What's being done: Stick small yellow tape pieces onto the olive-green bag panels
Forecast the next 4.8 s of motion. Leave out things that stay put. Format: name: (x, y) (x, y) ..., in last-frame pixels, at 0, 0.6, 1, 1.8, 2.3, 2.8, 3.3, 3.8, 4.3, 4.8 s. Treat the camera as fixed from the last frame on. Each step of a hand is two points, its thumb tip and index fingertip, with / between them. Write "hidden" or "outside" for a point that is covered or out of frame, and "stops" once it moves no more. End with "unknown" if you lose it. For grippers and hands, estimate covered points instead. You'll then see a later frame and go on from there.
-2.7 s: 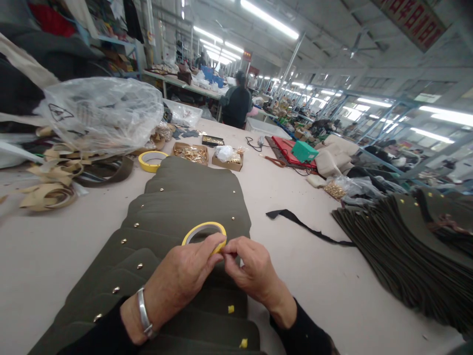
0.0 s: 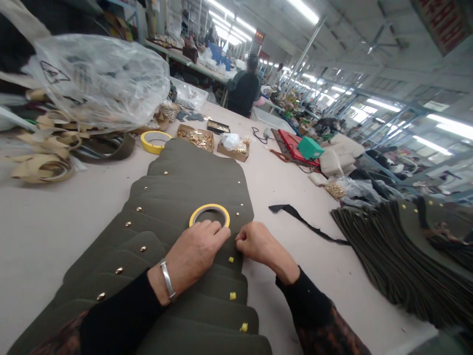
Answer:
yellow tape roll: (209, 220) (217, 226) (215, 228) (209, 224) (208, 225) (207, 224) (206, 231) (218, 229) (215, 228) (208, 218)
left hand: (221, 238)/(224, 243) (230, 241)/(239, 221) (231, 240)/(232, 245) (222, 243)/(224, 248) (221, 244)/(224, 248) (221, 244)/(224, 249) (225, 242)/(226, 246) (231, 245)/(242, 227) (228, 244)/(233, 249) (223, 237)/(225, 242)
right hand: (244, 240)/(241, 251) (242, 241)/(233, 240) (244, 242)/(237, 245) (240, 217)/(238, 223) (244, 215)/(244, 208) (240, 217)/(238, 224) (245, 239)/(241, 250) (244, 245)/(235, 242) (246, 248)/(237, 250) (247, 222)/(248, 226)

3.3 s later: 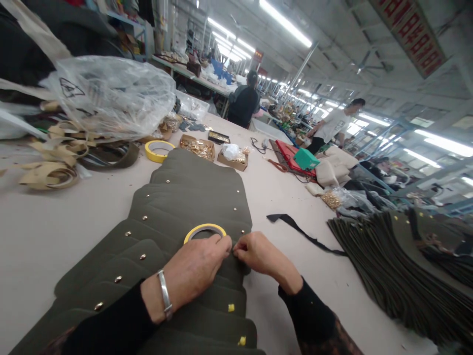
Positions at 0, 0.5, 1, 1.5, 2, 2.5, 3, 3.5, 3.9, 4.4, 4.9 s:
yellow tape roll: (205, 240) (218, 238) (215, 237) (208, 227) (206, 223) (206, 229) (211, 236) (217, 237) (213, 235) (208, 234) (206, 234)
left hand: (225, 251)/(226, 256) (231, 255)/(242, 236) (228, 253)/(232, 259) (222, 247)/(224, 251) (218, 242)/(220, 245) (220, 245)/(221, 250) (227, 250)/(236, 236) (228, 253)/(236, 246) (229, 250)/(230, 258) (219, 253)/(222, 257) (221, 253)/(221, 258)
right hand: (243, 249)/(240, 259) (243, 254)/(235, 251) (244, 257)/(237, 259) (246, 231)/(246, 235) (245, 231)/(243, 229) (244, 234)/(241, 238) (247, 232)/(243, 227) (240, 254)/(233, 257) (240, 251)/(235, 254) (245, 261)/(245, 267) (245, 259)/(242, 255)

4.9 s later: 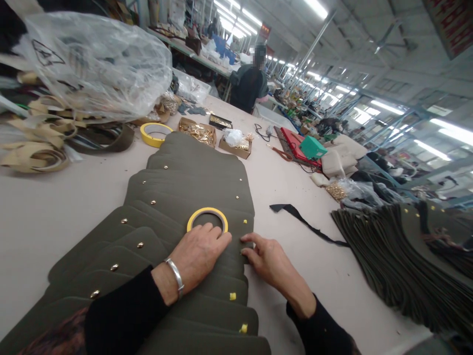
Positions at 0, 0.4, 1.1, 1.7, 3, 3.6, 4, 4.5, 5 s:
yellow tape roll: (207, 223) (209, 224) (221, 229) (219, 228) (208, 223) (205, 223) (204, 225) (215, 227) (214, 227)
left hand: (222, 243)/(222, 248) (228, 242)/(226, 246) (235, 242)/(248, 224) (233, 243)/(238, 245) (220, 244)/(222, 249) (217, 240)/(220, 246) (220, 240)/(223, 245) (231, 239)/(244, 220) (228, 239)/(232, 244)
right hand: (247, 249)/(243, 245) (247, 253)/(244, 259) (250, 245)/(243, 239) (247, 247)/(239, 249) (240, 222)/(238, 220) (241, 222)/(236, 226) (243, 233)/(237, 236) (243, 241)/(236, 235) (243, 242)/(236, 245)

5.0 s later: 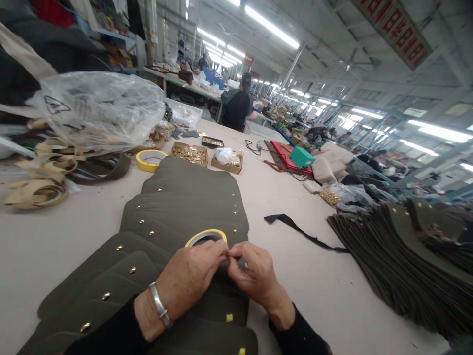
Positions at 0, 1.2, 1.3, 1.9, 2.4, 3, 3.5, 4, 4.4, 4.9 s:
yellow tape roll: (206, 245) (200, 234) (200, 233) (197, 234) (206, 237) (210, 243) (211, 238) (208, 224) (207, 228) (206, 229)
left hand: (221, 256)/(225, 260) (213, 252)/(216, 256) (212, 251)/(215, 256) (215, 248)/(215, 253) (217, 248)/(227, 242) (221, 258)/(232, 253) (225, 255)/(228, 264) (223, 239)/(223, 243) (222, 243)/(222, 247) (221, 243)/(222, 249)
right hand: (235, 257)/(228, 261) (236, 231)/(233, 237) (235, 230)/(233, 231) (236, 231)/(232, 234) (240, 244)/(234, 242) (233, 258)/(226, 262) (236, 249)/(235, 253) (242, 231)/(242, 236) (244, 246)/(243, 252) (244, 243)/(241, 234)

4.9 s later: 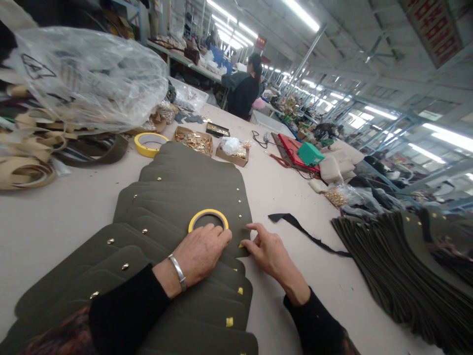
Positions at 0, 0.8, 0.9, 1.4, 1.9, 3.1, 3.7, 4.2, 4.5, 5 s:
left hand: (224, 242)/(224, 247) (224, 240)/(229, 242) (225, 238)/(233, 234) (225, 242)/(237, 225) (228, 242)/(227, 251) (216, 242)/(219, 247) (214, 242)/(219, 246) (227, 244)/(238, 223) (227, 244)/(236, 239) (229, 242)/(230, 250)
right hand: (247, 242)/(245, 232) (245, 256)/(241, 266) (245, 247)/(237, 250) (237, 243)/(227, 245) (236, 235)/(236, 240) (247, 228)/(243, 225) (239, 232)/(237, 235) (239, 243)/(231, 239) (239, 244)/(232, 247) (243, 231)/(242, 236)

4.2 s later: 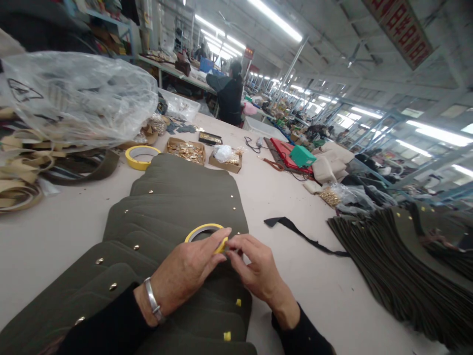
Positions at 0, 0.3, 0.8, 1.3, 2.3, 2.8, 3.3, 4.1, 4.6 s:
yellow tape roll: (205, 240) (210, 239) (208, 234) (198, 235) (197, 228) (204, 234) (204, 234) (202, 230) (202, 230)
left hand: (222, 254)/(231, 232) (221, 254)/(230, 248) (223, 252)/(225, 261) (210, 254)/(216, 258) (215, 241)/(215, 246) (220, 245)/(229, 229) (219, 246)/(222, 250) (214, 248)/(218, 252) (212, 249)/(217, 252)
right hand: (233, 253)/(225, 249) (233, 254)/(226, 257) (237, 239)/(237, 245) (240, 234)/(238, 239) (241, 232)/(238, 237) (235, 246)/(229, 241) (232, 249)/(226, 251) (241, 225)/(239, 231) (246, 228)/(242, 229)

